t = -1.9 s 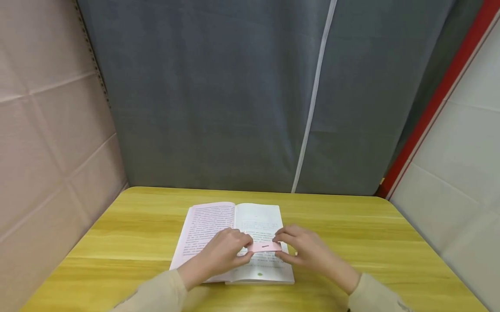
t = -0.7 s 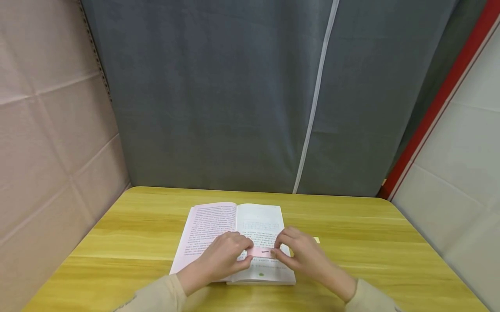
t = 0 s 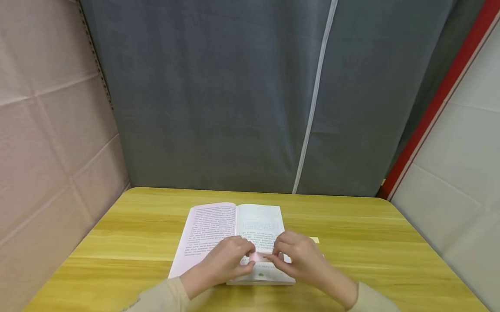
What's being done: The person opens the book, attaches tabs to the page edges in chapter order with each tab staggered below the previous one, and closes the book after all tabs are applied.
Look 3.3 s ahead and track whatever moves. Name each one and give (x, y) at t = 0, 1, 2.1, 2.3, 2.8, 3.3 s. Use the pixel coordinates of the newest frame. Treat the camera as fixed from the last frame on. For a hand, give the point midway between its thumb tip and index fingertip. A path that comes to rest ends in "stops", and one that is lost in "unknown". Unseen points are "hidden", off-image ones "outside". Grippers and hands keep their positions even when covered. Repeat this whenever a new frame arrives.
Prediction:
pink tab with a black mark: (264, 257) (264, 259) (270, 238) (274, 230) (278, 219) (283, 215)
pink sticky tab pad: (261, 258) (260, 261) (256, 274) (253, 292) (242, 308) (228, 309)
left hand: (253, 262) (253, 264) (242, 279) (240, 296) (229, 311) (216, 311)
right hand: (272, 261) (266, 264) (280, 240) (284, 231) (288, 220) (291, 215)

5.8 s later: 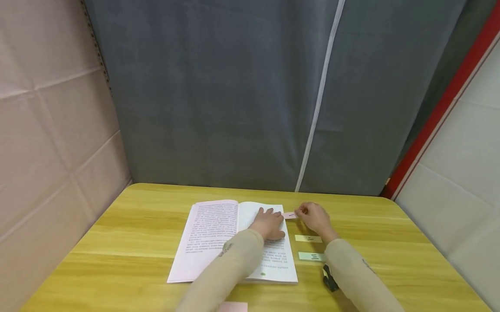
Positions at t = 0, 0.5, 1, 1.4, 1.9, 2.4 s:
left hand: (284, 228) (284, 228) (284, 228) (282, 229) (280, 225) (266, 230)

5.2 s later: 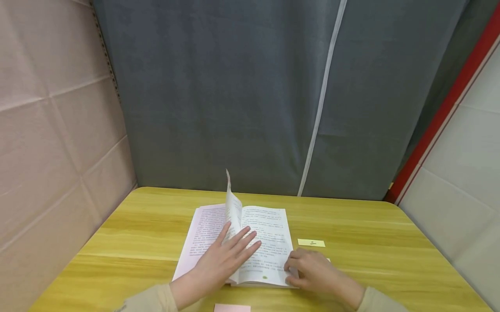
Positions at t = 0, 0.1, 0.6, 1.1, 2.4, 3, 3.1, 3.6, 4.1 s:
pink tab with a black mark: (228, 177) (221, 179) (194, 215) stops
left hand: (245, 262) (242, 260) (241, 262) (253, 273) (243, 256) (240, 258) (242, 263) (251, 276) (251, 272)

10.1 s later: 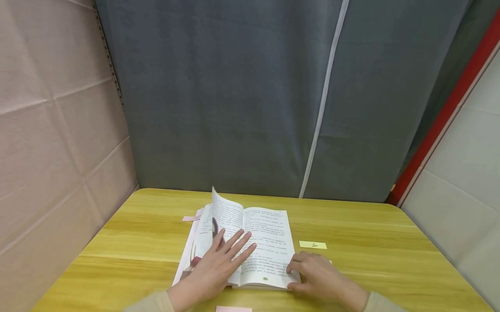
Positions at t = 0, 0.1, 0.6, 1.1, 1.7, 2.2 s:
left hand: (240, 261) (239, 262) (246, 272) (249, 275) (244, 272) (240, 261)

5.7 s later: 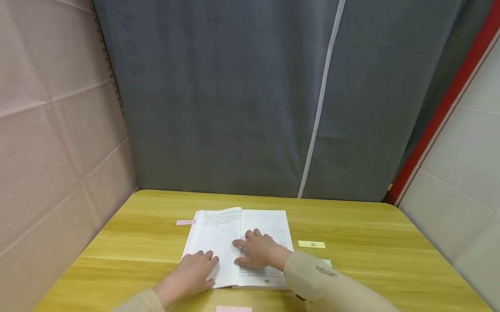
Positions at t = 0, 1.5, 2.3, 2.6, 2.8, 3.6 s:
left hand: (213, 277) (214, 277) (214, 276) (214, 269) (220, 266) (249, 259)
right hand: (232, 256) (232, 275) (235, 272) (242, 273) (250, 276) (283, 276)

